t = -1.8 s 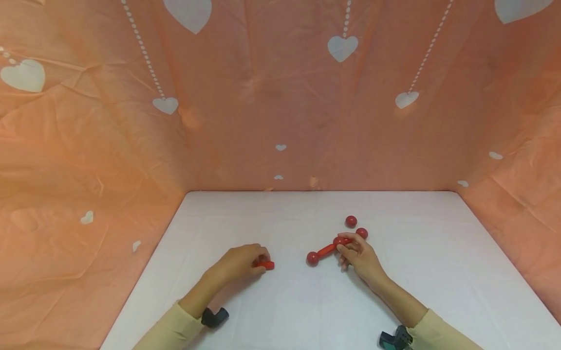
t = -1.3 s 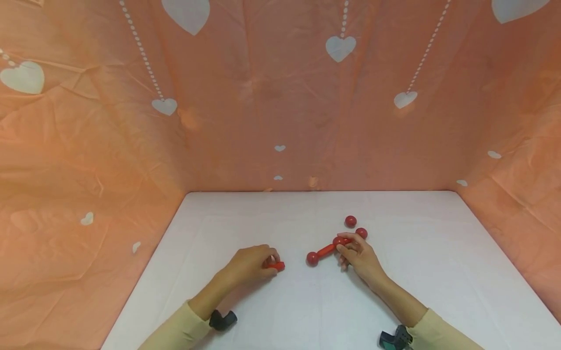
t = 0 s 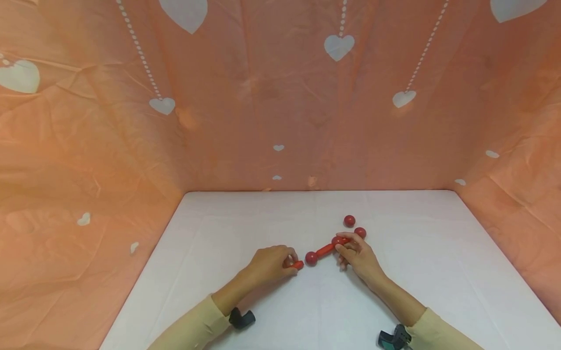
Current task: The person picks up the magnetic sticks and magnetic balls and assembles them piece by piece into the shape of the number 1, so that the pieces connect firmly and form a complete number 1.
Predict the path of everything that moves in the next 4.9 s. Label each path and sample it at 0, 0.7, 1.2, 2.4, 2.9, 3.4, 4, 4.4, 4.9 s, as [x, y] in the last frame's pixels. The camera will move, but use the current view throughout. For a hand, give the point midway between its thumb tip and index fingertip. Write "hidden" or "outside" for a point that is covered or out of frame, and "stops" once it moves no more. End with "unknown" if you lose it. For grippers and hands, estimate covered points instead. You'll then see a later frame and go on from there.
left hand: [295, 269] [297, 266] [298, 266] [312, 228] [323, 218] [333, 220] [341, 218] [344, 218] [347, 220]

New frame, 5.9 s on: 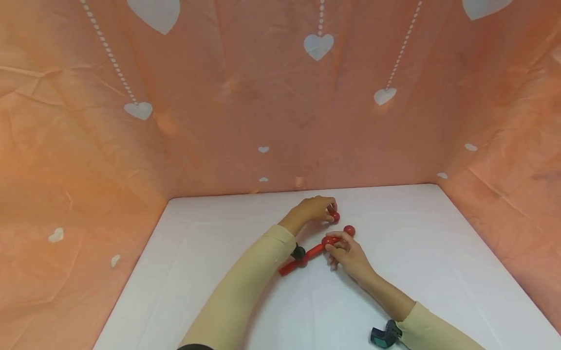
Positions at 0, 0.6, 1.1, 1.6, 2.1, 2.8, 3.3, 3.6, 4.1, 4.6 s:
red magnetic ball: [335, 218] [324, 212] [312, 213] [303, 217] [291, 227] [274, 240] [269, 251] [266, 257] [263, 266] [262, 273]
red ball-and-stick chain: [327, 242] [327, 242] [326, 242] [326, 241] [325, 241] [323, 242] [324, 243] [324, 243] [322, 244] [317, 248]
left hand: [331, 216] [323, 213] [310, 215] [301, 220] [289, 229] [272, 242] [265, 254] [263, 260] [260, 270] [260, 277]
right hand: [322, 241] [322, 241] [322, 240] [322, 240] [321, 241] [321, 243] [321, 244] [322, 244] [318, 243] [300, 253]

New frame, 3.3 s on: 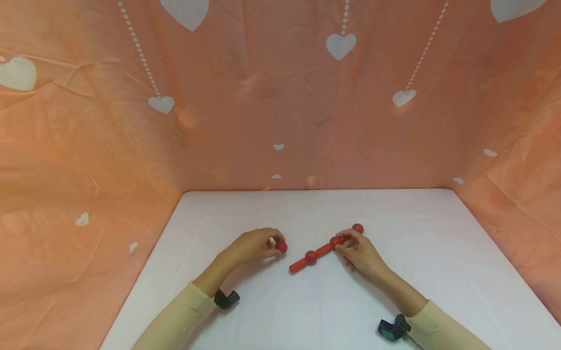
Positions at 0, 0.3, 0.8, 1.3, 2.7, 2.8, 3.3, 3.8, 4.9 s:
red magnetic ball: [281, 247] [279, 253] [275, 262] [275, 269] [285, 274] [285, 274] [285, 274] [285, 275] [298, 287]
red ball-and-stick chain: [336, 242] [336, 242] [335, 243] [330, 247] [336, 242] [336, 242] [338, 241] [335, 241] [322, 233]
left hand: [278, 250] [275, 256] [272, 266] [271, 272] [281, 277] [281, 277] [281, 277] [281, 277] [293, 287]
right hand: [333, 243] [334, 243] [330, 242] [312, 251] [302, 264] [301, 264] [308, 256] stops

